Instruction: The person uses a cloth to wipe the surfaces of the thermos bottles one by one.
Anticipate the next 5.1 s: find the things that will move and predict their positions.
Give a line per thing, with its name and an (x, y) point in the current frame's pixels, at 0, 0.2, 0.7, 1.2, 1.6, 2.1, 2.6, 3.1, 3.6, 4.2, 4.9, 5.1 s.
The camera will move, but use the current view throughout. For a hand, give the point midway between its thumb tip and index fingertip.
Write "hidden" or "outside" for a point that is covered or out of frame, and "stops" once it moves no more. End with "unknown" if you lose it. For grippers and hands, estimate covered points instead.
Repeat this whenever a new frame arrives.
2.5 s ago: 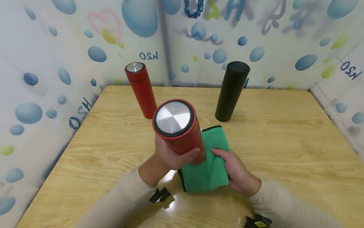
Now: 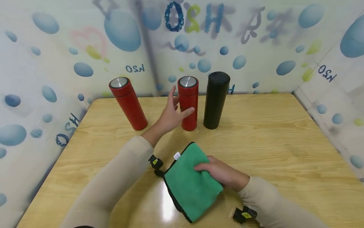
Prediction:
red thermos bottle with silver top: (130, 105) (130, 105) (130, 105) (130, 105) (130, 104) (135, 113) (155, 127) (179, 143) (187, 142) stops
green cloth with black trim: (192, 182) (191, 181) (189, 181) (190, 175) (190, 173) (191, 164) (198, 152) (205, 150) (210, 148) (212, 143) (209, 148) (209, 148)
left hand: (180, 95) (164, 99) (103, 91) (109, 92) (119, 91) (125, 100) (147, 116) (175, 132) (183, 132) (189, 134) stops
right hand: (188, 168) (187, 169) (185, 169) (187, 164) (189, 161) (192, 154) (200, 144) (202, 142) (204, 142) (205, 144) (199, 145) (199, 144)

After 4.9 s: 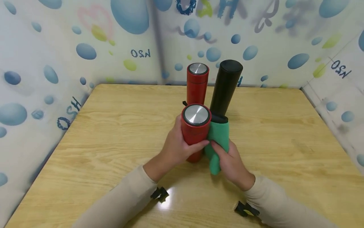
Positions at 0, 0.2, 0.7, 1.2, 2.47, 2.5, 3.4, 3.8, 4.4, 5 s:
right hand: (207, 137) (207, 136) (208, 138) (206, 137) (207, 137) (206, 137) (204, 139) (202, 141) stops

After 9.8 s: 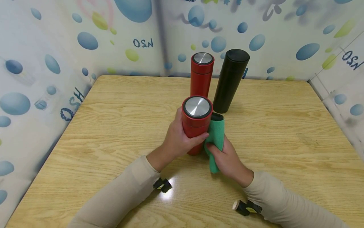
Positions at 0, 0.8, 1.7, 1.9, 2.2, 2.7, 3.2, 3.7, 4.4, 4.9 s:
right hand: (204, 136) (206, 141) (207, 141) (208, 139) (208, 138) (209, 136) (210, 137) (211, 136) (212, 136) (211, 140)

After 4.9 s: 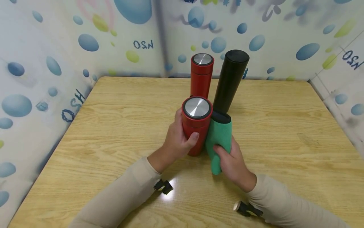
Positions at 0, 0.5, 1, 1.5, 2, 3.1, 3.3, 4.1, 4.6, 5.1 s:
right hand: (211, 140) (209, 141) (208, 139) (206, 136) (207, 135) (206, 135) (206, 135) (206, 135) (206, 135) (208, 133)

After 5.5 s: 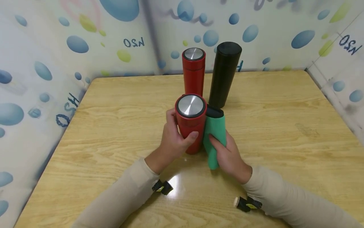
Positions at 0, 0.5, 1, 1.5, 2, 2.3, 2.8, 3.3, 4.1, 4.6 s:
red thermos bottle with silver top: (191, 125) (191, 125) (190, 123) (188, 126) (186, 125) (186, 124) (181, 124) (183, 125) (180, 127) (183, 130)
green cloth with black trim: (214, 134) (214, 134) (217, 130) (222, 128) (226, 126) stops
left hand: (187, 119) (189, 117) (193, 115) (196, 117) (196, 116) (197, 117) (194, 117) (196, 119) (196, 119) (198, 125)
right hand: (205, 129) (204, 130) (211, 127) (216, 126) (220, 125) (222, 127) (220, 125) (221, 123) (223, 118) (222, 120)

